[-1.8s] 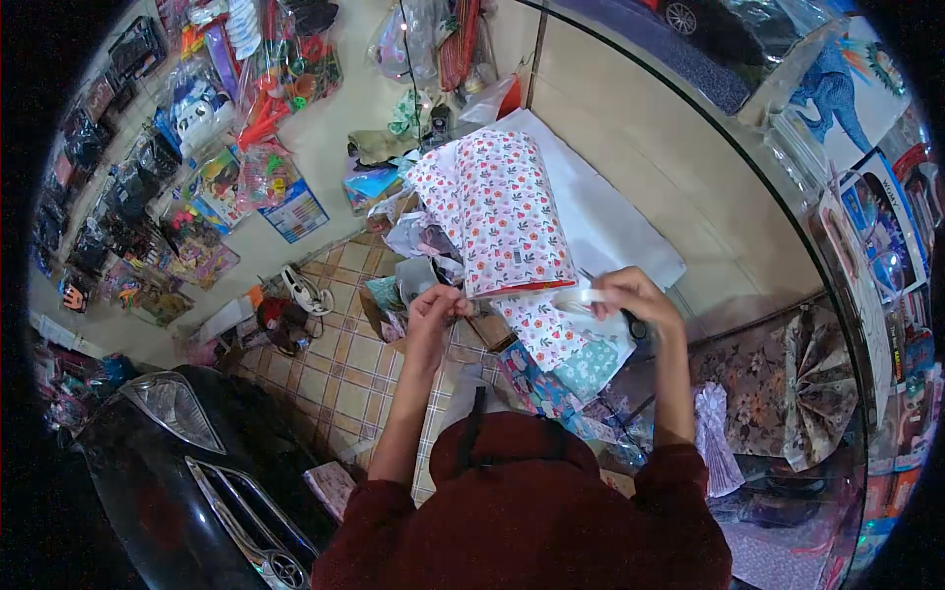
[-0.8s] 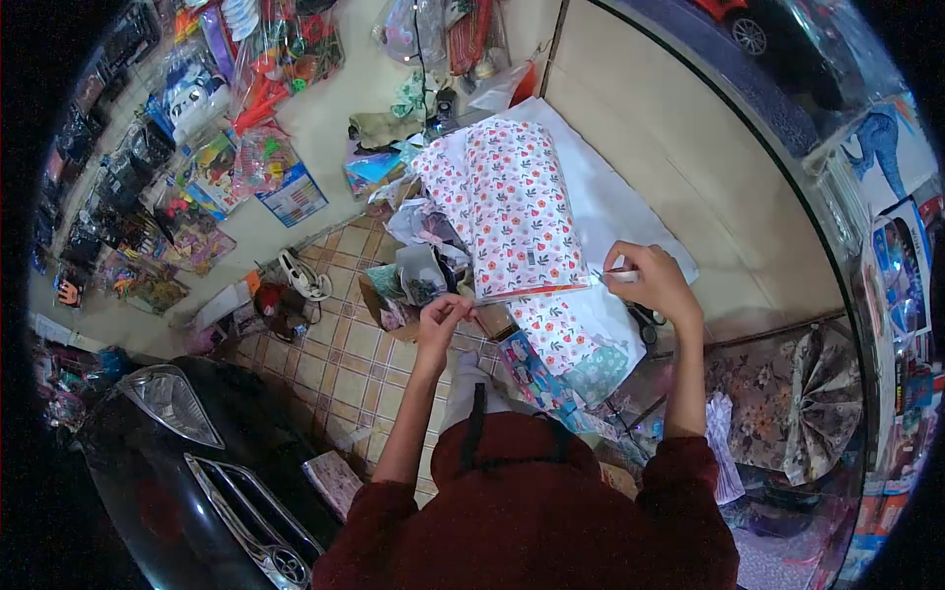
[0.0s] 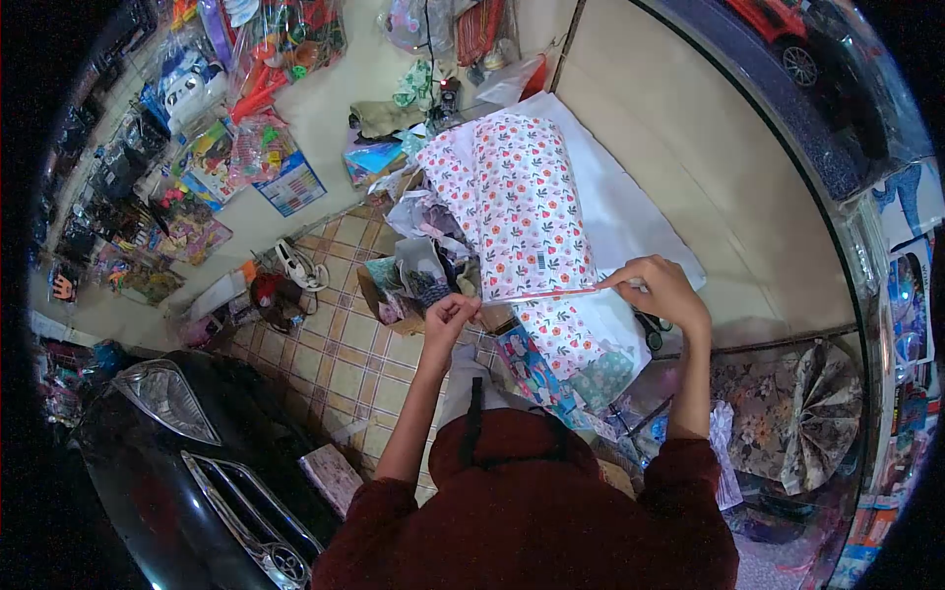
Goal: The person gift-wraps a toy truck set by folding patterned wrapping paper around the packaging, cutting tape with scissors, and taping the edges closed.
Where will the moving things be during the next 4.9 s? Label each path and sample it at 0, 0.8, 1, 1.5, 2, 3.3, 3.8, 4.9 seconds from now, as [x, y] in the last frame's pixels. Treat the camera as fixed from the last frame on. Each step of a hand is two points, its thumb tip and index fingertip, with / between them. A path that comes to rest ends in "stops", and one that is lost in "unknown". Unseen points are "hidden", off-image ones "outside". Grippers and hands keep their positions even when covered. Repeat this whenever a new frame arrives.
roll of clear tape: [628, 280] [624, 277] [624, 278] [625, 278] [625, 278] [626, 281] [626, 284] [578, 296]
left hand: [475, 302]/[475, 309] [476, 300]/[476, 309] [476, 301]/[475, 310] [477, 299]/[478, 308] [478, 299]/[476, 308] [471, 320]/[488, 324] [541, 291]/[550, 289] [495, 276]/[503, 281]
right hand: [625, 289]/[606, 287] [620, 286]/[607, 284] [618, 286]/[605, 285] [619, 288]/[605, 285] [618, 288]/[604, 284] [622, 290]/[607, 283] [619, 291]/[605, 286] [565, 302]/[553, 286]

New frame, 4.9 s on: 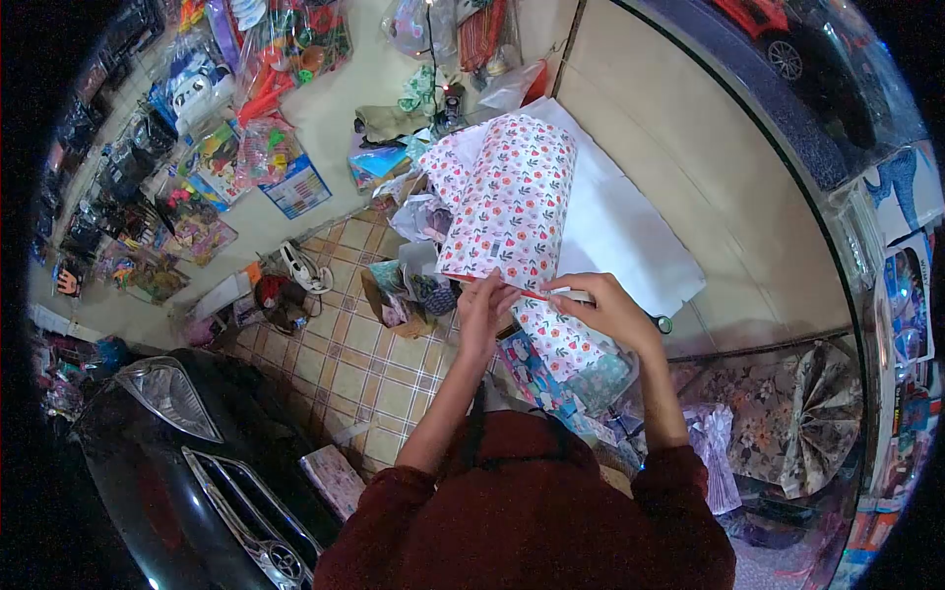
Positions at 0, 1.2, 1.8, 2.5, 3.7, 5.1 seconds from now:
roll of clear tape: [573, 295] [570, 297] [569, 298] [567, 295] [584, 306] [590, 305]
left hand: [491, 275]/[499, 281] [506, 281]/[515, 278] [503, 280]/[512, 284] [506, 278]/[513, 283] [528, 288]/[530, 291] [543, 292]/[543, 298]
right hand: [559, 301]/[548, 285] [561, 301]/[550, 295] [555, 302]/[547, 296] [552, 300]/[548, 291] [570, 306]/[563, 299] [577, 293]/[567, 285]

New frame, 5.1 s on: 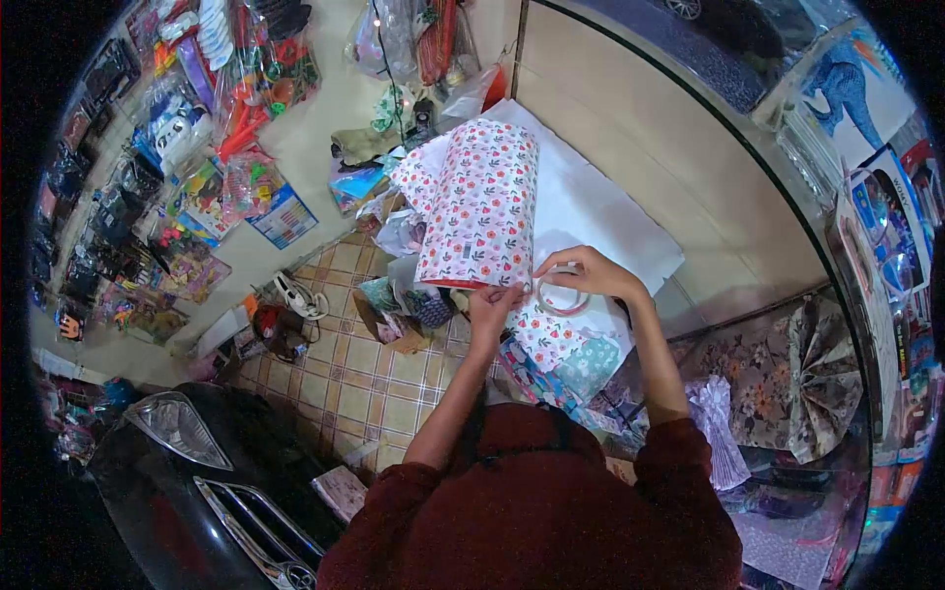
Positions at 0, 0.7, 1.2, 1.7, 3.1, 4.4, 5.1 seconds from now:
black and green scissors: [635, 303] [635, 303] [635, 303] hidden [549, 361] [526, 339] [534, 342]
right hand: [549, 281]/[539, 275] [543, 297]/[541, 293] [545, 293]/[543, 286] [577, 276]/[569, 263] [542, 384]/[540, 375] [521, 356]/[515, 363] [526, 359]/[520, 363]

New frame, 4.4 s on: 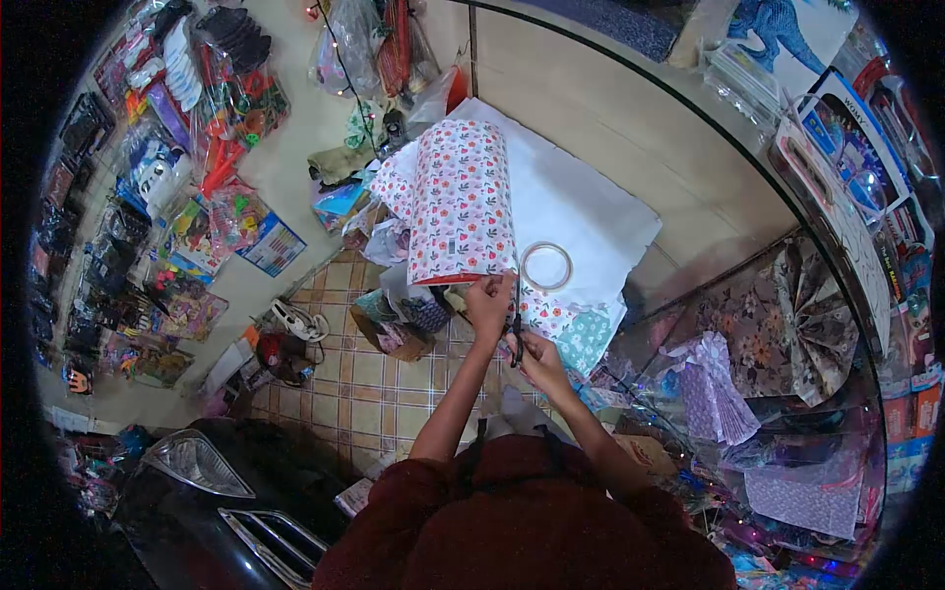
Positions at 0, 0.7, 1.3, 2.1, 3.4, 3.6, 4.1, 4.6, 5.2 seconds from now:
roll of clear tape: [546, 265] [546, 265] [546, 265] [546, 265] [546, 265] [546, 265] [540, 271] [532, 273] [529, 281]
black and green scissors: [517, 322] [524, 323] [526, 322] [530, 322] [556, 291] [561, 288] [601, 228] [578, 232] [572, 238]
left hand: [512, 273]/[509, 283] [511, 273]/[507, 283] [511, 271]/[511, 280] [508, 273]/[504, 290] [540, 303]/[497, 263] [550, 286]/[498, 237] [560, 289]/[540, 248] [557, 286]/[530, 254] [554, 293]/[518, 257]
right hand: [514, 338]/[510, 347] [519, 340]/[514, 346] [519, 335]/[513, 341] [530, 339]/[526, 344] [580, 295]/[552, 309] [596, 287]/[560, 300] [592, 255]/[604, 246] [559, 257]/[554, 242] [538, 266]/[537, 261]

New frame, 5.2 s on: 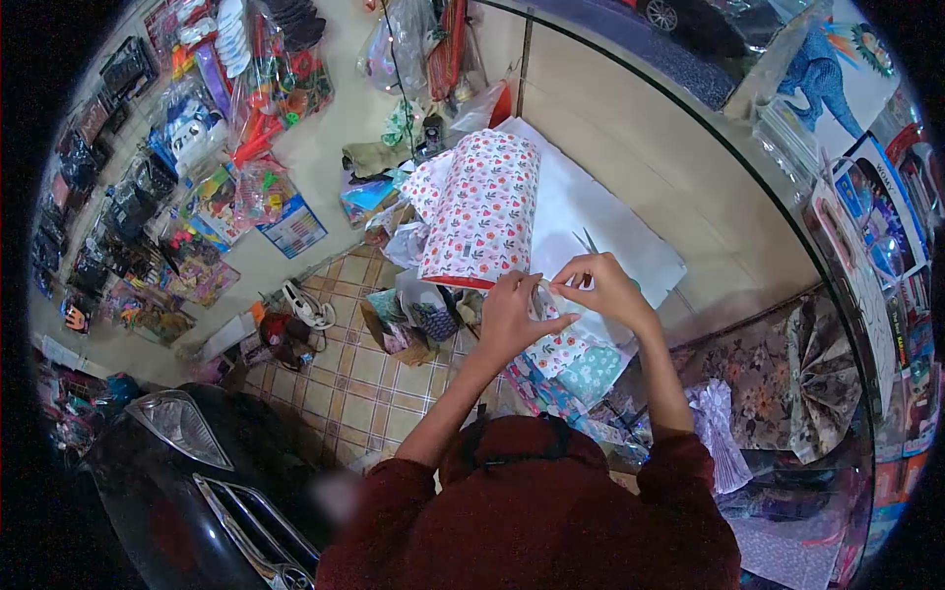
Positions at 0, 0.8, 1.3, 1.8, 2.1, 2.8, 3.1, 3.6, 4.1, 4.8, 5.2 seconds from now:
floral paper-wrapped package: [483, 208] [483, 208] [483, 208] [483, 208] [483, 208] [484, 214] [478, 210] [492, 205] [507, 213] [514, 210] [514, 210]
roll of clear tape: [545, 302] [574, 307] [587, 292] [582, 280] stops
left hand: [568, 318]/[538, 277] [581, 337]/[584, 280] [600, 324]/[594, 260] [538, 332]/[528, 302] [531, 338]/[527, 325] [445, 320]/[455, 320] [415, 294]/[431, 296] [464, 248]/[483, 247] [472, 231]/[493, 241] [449, 240]/[454, 243] [444, 235]/[468, 241]
right hand: [557, 289]/[557, 284] [603, 267]/[605, 266] [624, 271]/[627, 272] [610, 256]/[611, 238] [608, 238]/[607, 233] [411, 236]/[427, 231] [407, 225]/[425, 223] [429, 189]/[438, 191] [496, 170]/[506, 179] [509, 252]/[510, 242] [478, 279]/[466, 248]

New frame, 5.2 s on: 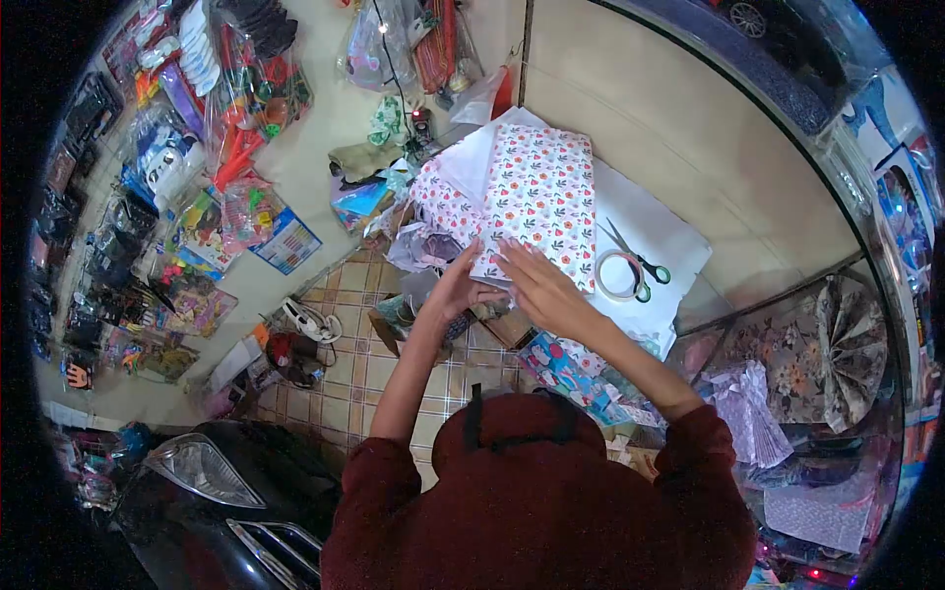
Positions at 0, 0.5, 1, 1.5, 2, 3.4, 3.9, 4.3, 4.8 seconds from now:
left hand: [472, 243]/[494, 246] [485, 258]/[502, 266] [484, 263]/[479, 281] [486, 268]/[481, 277] [487, 269]/[482, 283] [475, 278]/[490, 280] [473, 274]/[487, 277] [478, 274]/[492, 272] [494, 275]/[498, 279]
right hand: [518, 289]/[502, 257] [511, 303]/[495, 262] [514, 302]/[496, 265] [502, 297]/[500, 280] [493, 297]/[493, 288] [490, 286]/[496, 281] [495, 297]/[497, 276] [519, 303]/[518, 285] [518, 305]/[519, 290]

